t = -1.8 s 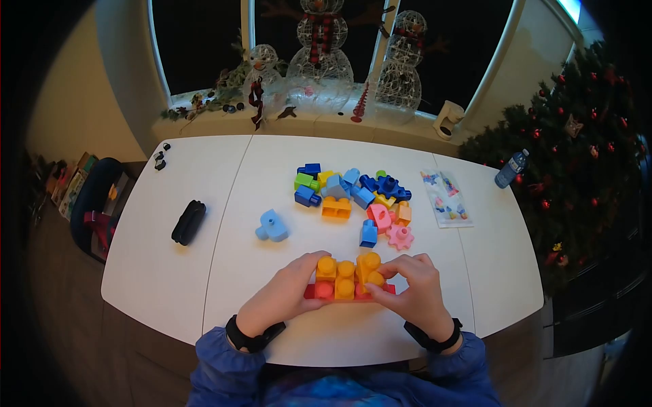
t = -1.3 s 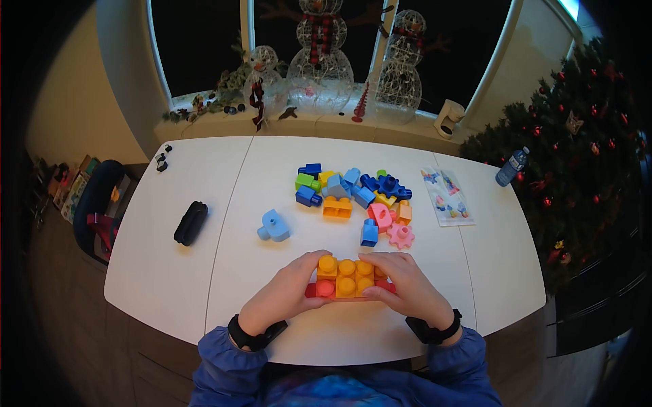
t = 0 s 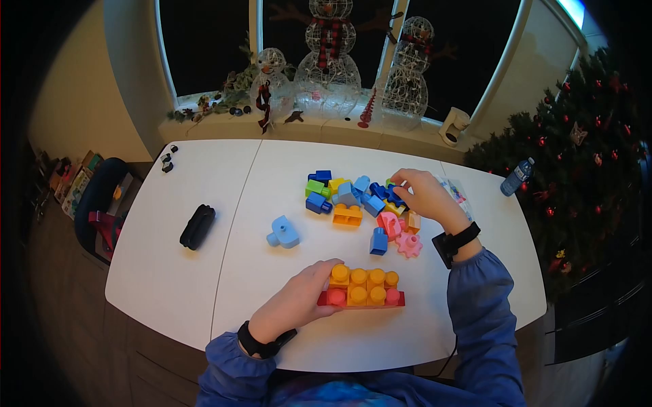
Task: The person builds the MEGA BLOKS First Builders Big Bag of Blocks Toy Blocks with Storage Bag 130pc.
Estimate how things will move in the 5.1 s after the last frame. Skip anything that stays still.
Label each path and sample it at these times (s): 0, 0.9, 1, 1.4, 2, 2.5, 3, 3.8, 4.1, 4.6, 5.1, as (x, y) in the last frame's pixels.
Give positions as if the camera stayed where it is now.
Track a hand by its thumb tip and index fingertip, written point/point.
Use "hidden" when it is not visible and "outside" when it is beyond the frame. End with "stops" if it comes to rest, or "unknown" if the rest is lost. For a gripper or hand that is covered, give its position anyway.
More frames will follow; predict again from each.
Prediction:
orange single-stud block: (413, 221) (402, 269) (398, 274) stops
orange two-stud block: (347, 216) (347, 216) (347, 216) (347, 216) (347, 215) (342, 221) (370, 236) (367, 275) stops
left hand: (340, 308)/(342, 265) (338, 307)/(341, 265) (338, 307)/(341, 264) (339, 307)/(340, 264) (340, 308)/(341, 264) (340, 307)/(343, 264) (339, 307)/(342, 264) (340, 305)/(340, 263) (339, 306)/(341, 262) (295, 239)/(272, 219) (295, 250)/(288, 219)
right hand: (394, 190)/(394, 183) (405, 280)/(408, 255) (399, 285)/(401, 262) (395, 287)/(397, 267) (357, 216)/(359, 211) (345, 231)/(353, 221) (378, 247)/(378, 227) (378, 284)/(360, 268) (402, 281)/(399, 257) (400, 280)/(399, 265) (399, 280)/(398, 266)

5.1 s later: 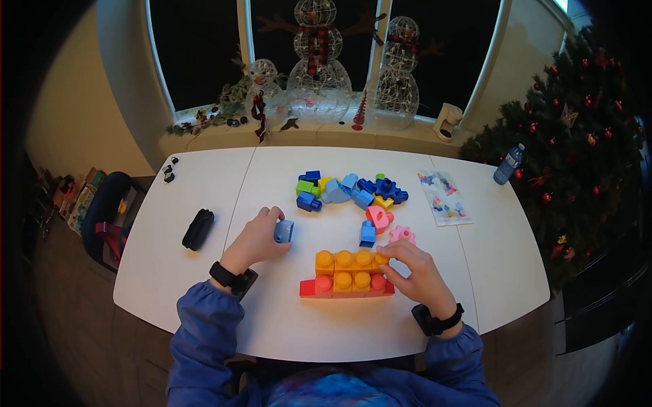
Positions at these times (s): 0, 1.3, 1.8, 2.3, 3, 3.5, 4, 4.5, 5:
light blue block with peg: (283, 231) (340, 277) (339, 278) (340, 277) (340, 277) (341, 277) (343, 278) (336, 277) (333, 275)
pink block with peg: (379, 218) (379, 218) (379, 218) (378, 214) (371, 277) stops
left hand: (287, 245)/(279, 216) (331, 296)/(348, 274) (320, 292)/(331, 273) (321, 293)/(330, 273) (320, 294)/(331, 273) (323, 291)/(333, 272) (323, 289)/(336, 275) (327, 292)/(331, 264) (316, 183)/(323, 171)
right hand: (383, 267)/(380, 252) (383, 269)/(378, 251) (385, 219)/(395, 216) (375, 223)/(391, 216) (378, 291)/(372, 267) (377, 295)/(374, 269) (376, 286)/(383, 277) stops

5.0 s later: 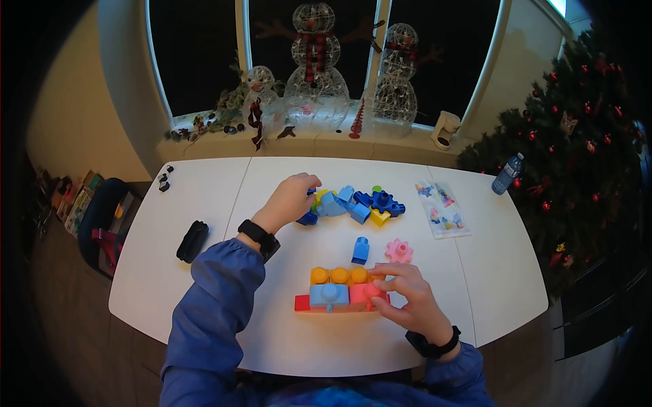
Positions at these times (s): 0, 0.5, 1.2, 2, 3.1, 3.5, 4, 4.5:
yellow single-stud block: (322, 195) (329, 194) (317, 266) stops
dark blue single-stud block: (396, 209) (396, 209) (396, 209) (396, 209) (399, 208) (402, 219) (346, 259) (336, 268)
left hand: (311, 196)/(319, 184) (321, 203)/(330, 187) (308, 279)/(317, 253) (313, 291)/(316, 257) (323, 303)/(315, 256) stops
right hand: (373, 302)/(379, 291) (371, 302)/(379, 291) (368, 299)/(374, 287) (370, 298)/(375, 287) (401, 215)/(397, 201) (407, 223)/(407, 209) (355, 264)/(354, 247) (345, 276)/(345, 267)

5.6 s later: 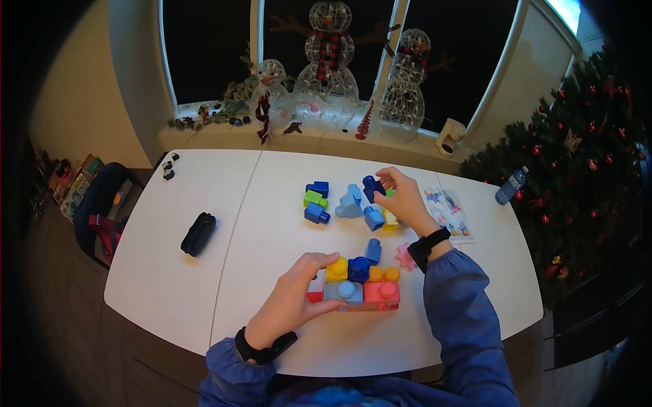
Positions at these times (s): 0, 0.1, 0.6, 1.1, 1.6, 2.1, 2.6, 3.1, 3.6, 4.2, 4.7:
dark blue single-stud block: (373, 186) (378, 190) (380, 267) stops
yellow single-stud block: (390, 221) (390, 221) (390, 221) (390, 221) (390, 221) (388, 215) (404, 253) (397, 267) stops
left hand: (342, 306)/(337, 255) (342, 306)/(337, 255) (341, 306)/(337, 255) (341, 306)/(336, 254) (341, 306)/(336, 255) (341, 305)/(338, 255) (342, 304)/(336, 253) (343, 302)/(335, 253) (341, 303)/(335, 251) (306, 209)/(314, 198) (304, 206)/(316, 196)
right hand: (374, 196)/(377, 177) (382, 202)/(386, 176) (390, 277)/(387, 259) (387, 278)/(384, 266) (394, 253)/(393, 245) (383, 222)/(390, 209) (406, 263)/(411, 236) (396, 281)/(394, 259) (399, 274)/(394, 259) stops

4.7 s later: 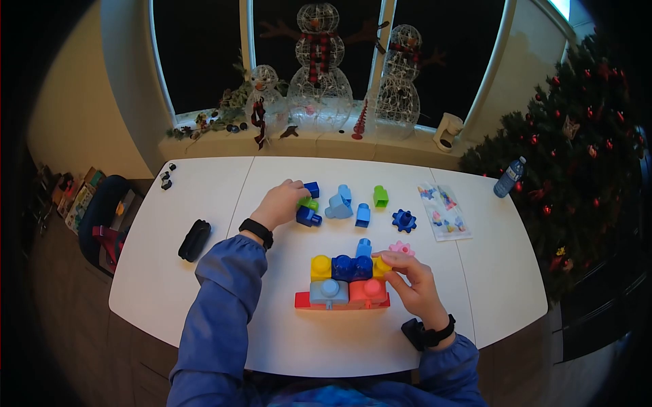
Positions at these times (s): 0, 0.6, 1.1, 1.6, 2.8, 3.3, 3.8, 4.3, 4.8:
green single-stud block: (309, 203) (306, 228) (320, 260) stops
dark blue single-stud block: (309, 217) (309, 217) (309, 217) (309, 217) (352, 244) (343, 259) stops
dark blue single-stud block: (312, 189) (312, 189) (312, 189) (312, 189) (312, 189) (312, 189) (312, 189) (312, 188) (353, 216)
left hand: (294, 208)/(306, 198) (305, 247)/(300, 221) (317, 277)/(314, 250) (301, 229)/(299, 212) (333, 267)/(330, 226) (319, 279)/(316, 252) (303, 209)/(298, 199) (308, 196)/(309, 180) (341, 229)/(360, 201)
right hand: (385, 274)/(380, 260) (385, 275)/(381, 258) (385, 275)/(380, 259) (386, 274)/(381, 258) (354, 258)/(356, 219) (348, 274)/(345, 248) (382, 275)/(378, 254) (384, 273)/(380, 257) (372, 236)/(373, 196)

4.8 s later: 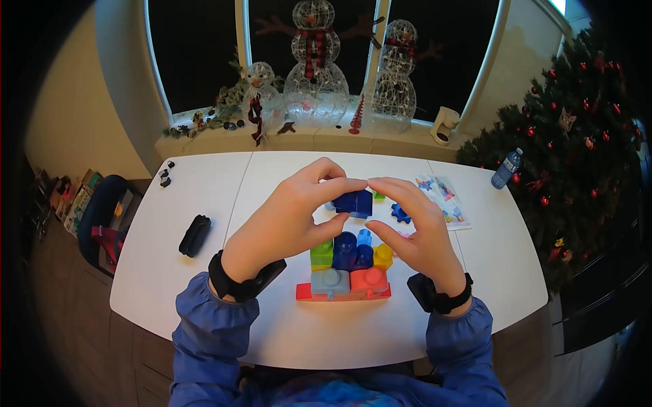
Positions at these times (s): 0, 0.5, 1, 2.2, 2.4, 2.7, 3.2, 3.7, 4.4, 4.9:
dark blue single-stud block: (354, 202) (371, 233) (369, 246) stops
green single-stud block: (379, 195) (379, 195) (379, 195) (381, 185) (390, 190) (393, 242) (388, 247) stops
sky blue single-stud block: (362, 206) (362, 206) (362, 206) (362, 206) (362, 206) (362, 206) (362, 206) (362, 206) (362, 206) (366, 192)
left hand: (342, 217)/(360, 188) (335, 266)/(337, 213) (334, 268)/(331, 236) (332, 268)/(329, 238) (333, 268)/(329, 236) (332, 267)/(329, 236) (333, 266)/(330, 234) (338, 278)/(318, 220) (340, 280)/(320, 236) (340, 280)/(322, 236)
right hand: (373, 223)/(373, 183) (377, 252)/(383, 211) (371, 266)/(372, 233) (379, 186)/(385, 175) (392, 202)/(396, 180) (397, 257)/(402, 223) (394, 261)/(392, 234) (396, 261)/(392, 234) (354, 207)/(366, 193) (370, 211)/(369, 169)

